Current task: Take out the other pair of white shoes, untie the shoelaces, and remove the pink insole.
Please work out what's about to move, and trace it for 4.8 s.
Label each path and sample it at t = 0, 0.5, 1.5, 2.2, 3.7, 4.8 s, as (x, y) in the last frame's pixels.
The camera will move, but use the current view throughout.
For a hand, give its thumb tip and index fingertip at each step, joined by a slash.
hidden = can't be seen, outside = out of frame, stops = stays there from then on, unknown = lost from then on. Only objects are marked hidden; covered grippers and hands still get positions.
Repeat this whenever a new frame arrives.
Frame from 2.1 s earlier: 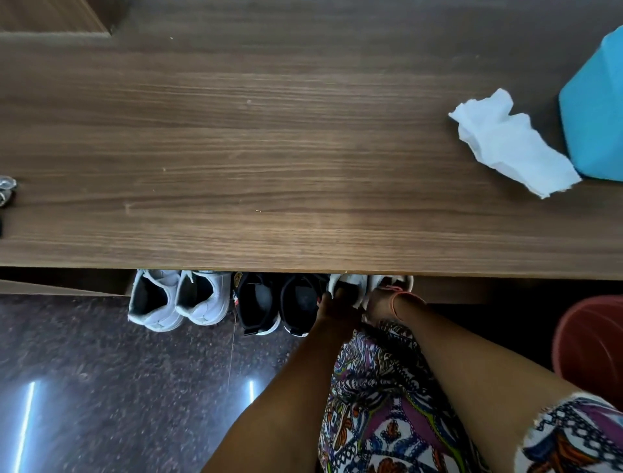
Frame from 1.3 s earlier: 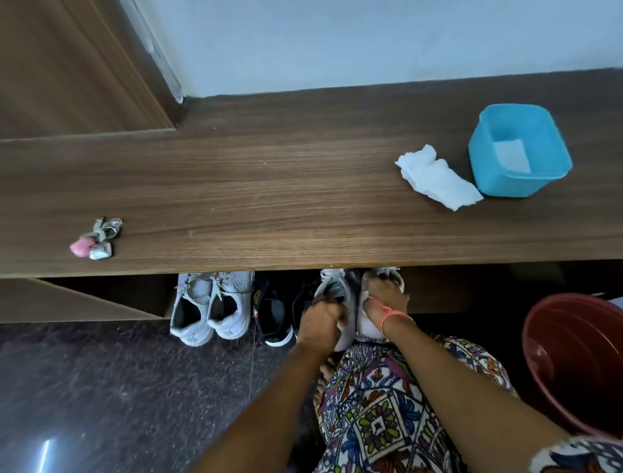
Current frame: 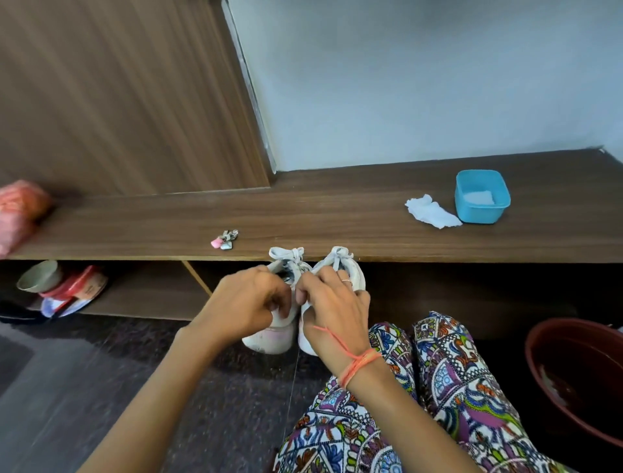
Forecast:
white sneaker with pink heel: (278, 302) (329, 238) (337, 204) stops
white sneaker with pink heel: (333, 297) (375, 231) (374, 198) (374, 203) stops
left hand: (264, 298)/(287, 306) (323, 249)/(337, 255) (407, 219)/(365, 188) (390, 211)/(365, 188) (391, 210)/(374, 190) (369, 189)/(369, 192)
right hand: (318, 305)/(298, 294) (372, 246)/(363, 252) (387, 185)/(382, 170) (385, 190)/(373, 185) (384, 109)/(377, 98) (404, 168)/(392, 176)

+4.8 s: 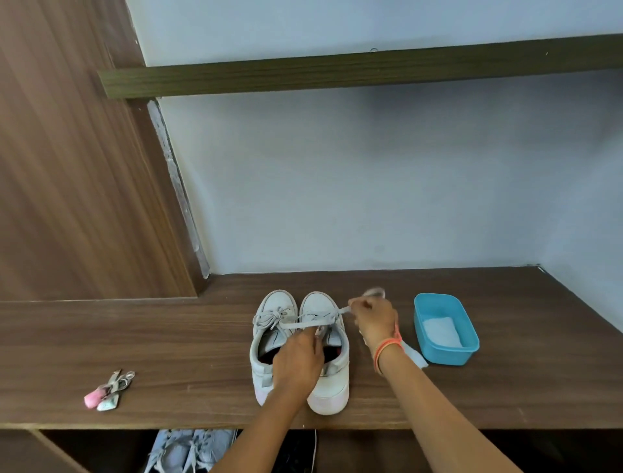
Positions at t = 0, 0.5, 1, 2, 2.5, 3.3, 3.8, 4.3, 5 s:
white sneaker with pink heel: (325, 351) (326, 350) (326, 351) (328, 355) (329, 356) (331, 357) (330, 357) (332, 357) (336, 358)
left hand: (314, 328)/(315, 329) (324, 314)/(332, 320) (324, 310)/(331, 318) (323, 331)/(326, 313) (320, 332)/(331, 318) (324, 324)/(334, 317) (325, 322)/(334, 320) (326, 322)/(334, 321) (327, 324)/(334, 326)
right hand: (356, 302)/(343, 309) (333, 316)/(335, 325) (337, 311)/(338, 314) (331, 321)/(329, 320) (348, 307)/(344, 321) (344, 317)/(336, 327) (344, 317)/(341, 327) (347, 294)/(334, 300) (342, 326)/(341, 322)

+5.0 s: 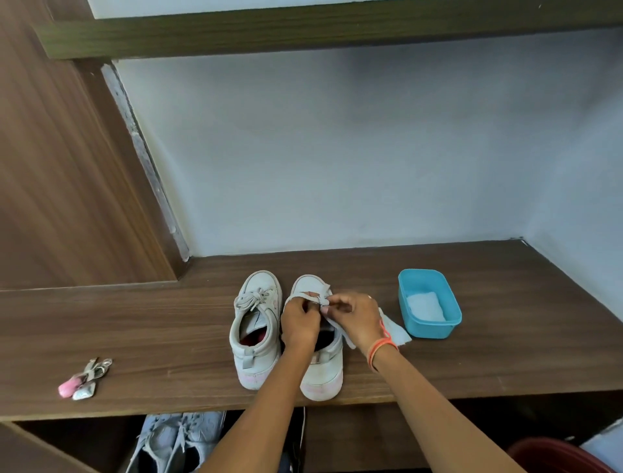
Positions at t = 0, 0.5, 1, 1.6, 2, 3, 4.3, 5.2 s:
left hand: (310, 304)/(317, 305) (313, 299)/(315, 292) (314, 302)/(315, 304) (311, 301)/(313, 304) (310, 301)/(313, 307) (306, 295)/(317, 304) (322, 317)/(308, 307) (256, 225)/(255, 229)
right hand: (324, 305)/(323, 301) (326, 299)/(321, 295) (329, 303)/(321, 296) (325, 307)/(323, 304) (319, 300)/(316, 290) (326, 293)/(325, 298) (321, 272)/(318, 296) (394, 243)/(390, 245)

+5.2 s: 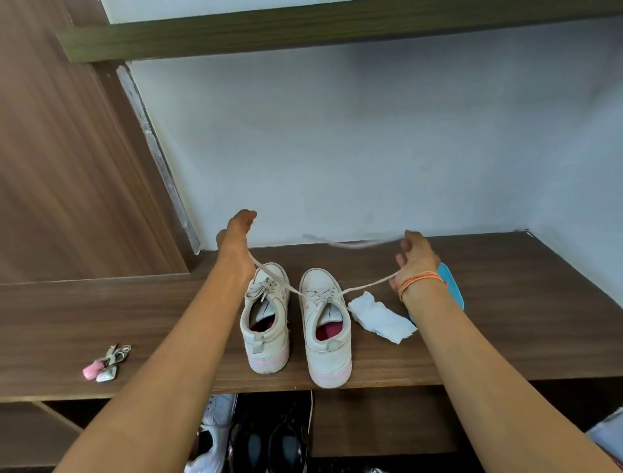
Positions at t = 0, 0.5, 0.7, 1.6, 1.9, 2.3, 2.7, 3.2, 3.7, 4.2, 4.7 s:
white sneaker with pink heel: (266, 317) (266, 317) (266, 317) (263, 316) (265, 317) (268, 317) (266, 316) (249, 321) stops
left hand: (265, 217)/(263, 221) (319, 239)/(319, 228) (294, 227)/(304, 214) (247, 311)/(252, 302) (250, 310)/(252, 308) (253, 309)/(254, 306) (250, 307)/(250, 301) (228, 314)/(232, 308) (228, 313)/(226, 311) (229, 311)/(227, 312) (226, 305)/(237, 288)
right hand: (397, 233)/(393, 235) (315, 262)/(312, 254) (273, 290)/(275, 286) (281, 270)/(273, 280) (299, 223)/(293, 225) (307, 215)/(300, 215) (277, 291)/(270, 285) (268, 281)/(270, 292) (315, 222)/(308, 221) (323, 223)/(316, 231) (248, 295)/(256, 302)

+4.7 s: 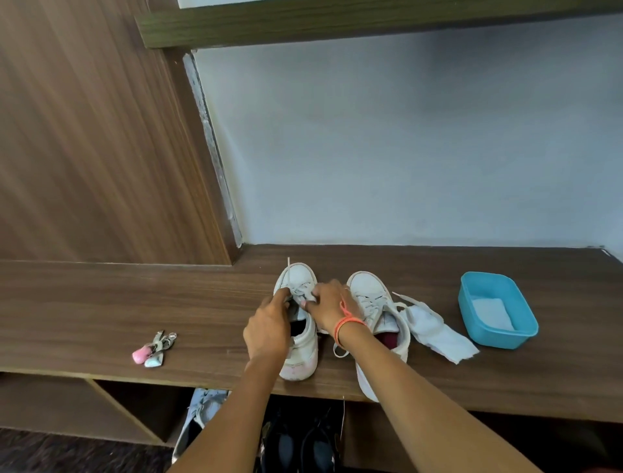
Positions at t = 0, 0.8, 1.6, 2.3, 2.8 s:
left hand: (276, 303)/(286, 287) (283, 294)/(283, 294) (297, 287)/(299, 284) (221, 259)/(229, 260) (301, 311)/(298, 300)
right hand: (299, 295)/(306, 303) (297, 305)/(301, 294) (323, 268)/(330, 231) (384, 247)/(378, 232) (302, 326)/(326, 309)

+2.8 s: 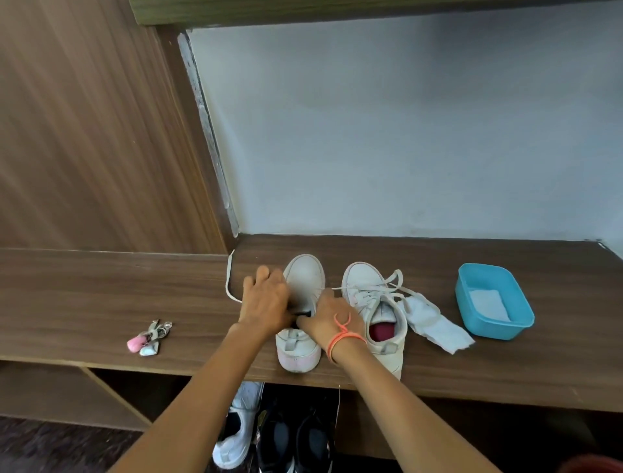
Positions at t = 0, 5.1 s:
left hand: (298, 301)/(295, 290) (291, 309)/(283, 294)

